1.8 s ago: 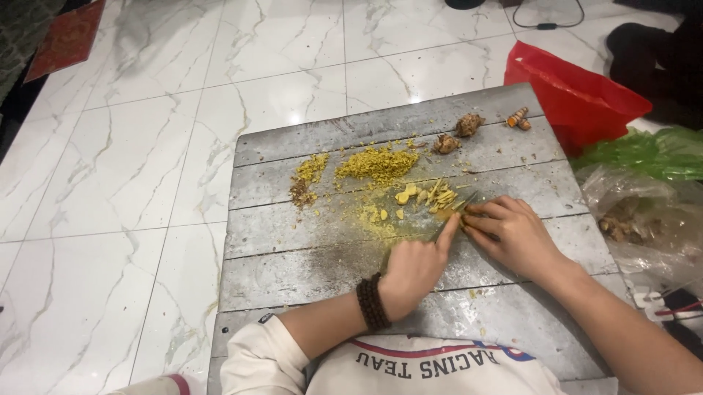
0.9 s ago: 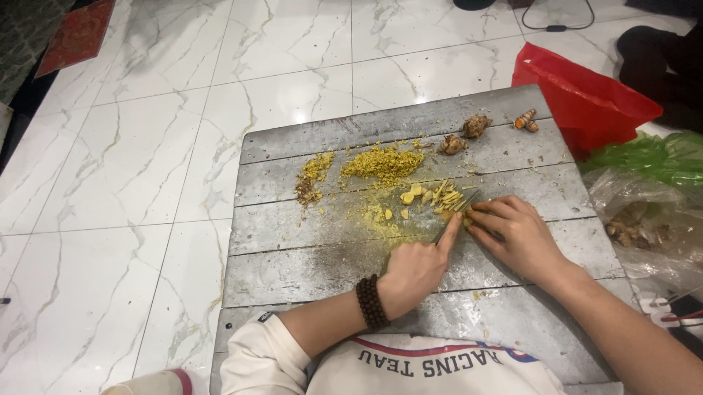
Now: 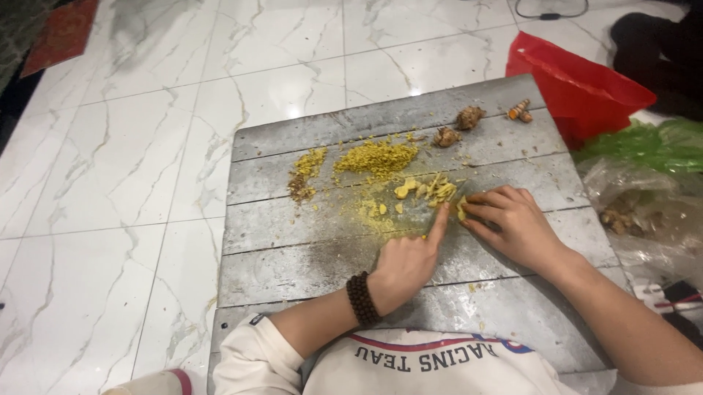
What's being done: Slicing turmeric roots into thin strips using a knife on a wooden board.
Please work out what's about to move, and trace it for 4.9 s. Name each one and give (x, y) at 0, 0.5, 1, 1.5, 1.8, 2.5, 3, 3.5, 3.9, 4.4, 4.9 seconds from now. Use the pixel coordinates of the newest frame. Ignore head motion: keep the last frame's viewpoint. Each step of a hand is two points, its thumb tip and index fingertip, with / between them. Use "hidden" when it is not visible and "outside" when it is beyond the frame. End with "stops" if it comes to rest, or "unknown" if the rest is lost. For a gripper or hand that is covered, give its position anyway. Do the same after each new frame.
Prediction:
small kitchen knife: (444, 206) (455, 210) (455, 211) (465, 200) (451, 216) (459, 210) (449, 221) (447, 224) (451, 216) (461, 220) (458, 217)
left hand: (427, 243)/(445, 208) (429, 244)/(453, 212) (431, 249)/(454, 215) (432, 239)/(457, 208) (420, 254)/(445, 220) (430, 248)/(457, 211) (420, 261)/(451, 228) (410, 263)/(445, 226) (420, 257)/(451, 217) (441, 256)/(456, 219) (441, 256)/(452, 214)

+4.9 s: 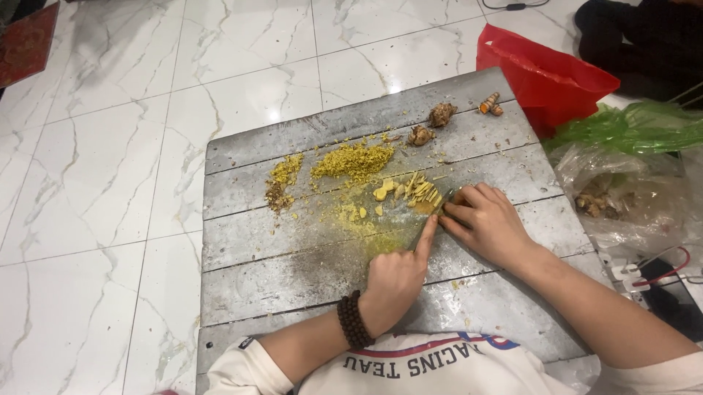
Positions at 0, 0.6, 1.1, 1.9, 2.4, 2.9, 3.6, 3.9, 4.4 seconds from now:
left hand: (420, 255)/(428, 213) (419, 255)/(432, 208) (407, 260)/(427, 220) (404, 258)/(419, 214) (419, 260)/(430, 213) (411, 248)/(435, 208) (395, 257)/(422, 223) (402, 254)/(425, 212) (402, 262)/(426, 222)

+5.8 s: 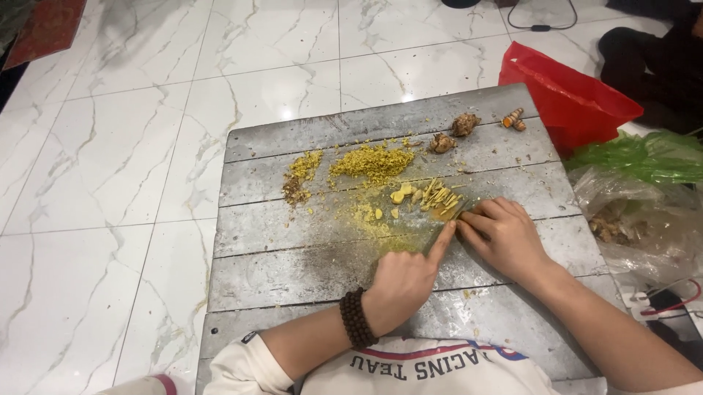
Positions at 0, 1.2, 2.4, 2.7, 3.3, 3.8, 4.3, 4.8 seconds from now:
left hand: (433, 263)/(447, 216) (418, 265)/(445, 229) (407, 279)/(441, 231) (413, 279)/(439, 230) (424, 259)/(445, 216) (416, 259)/(446, 225) (424, 263)/(449, 230) (420, 251)/(447, 218)

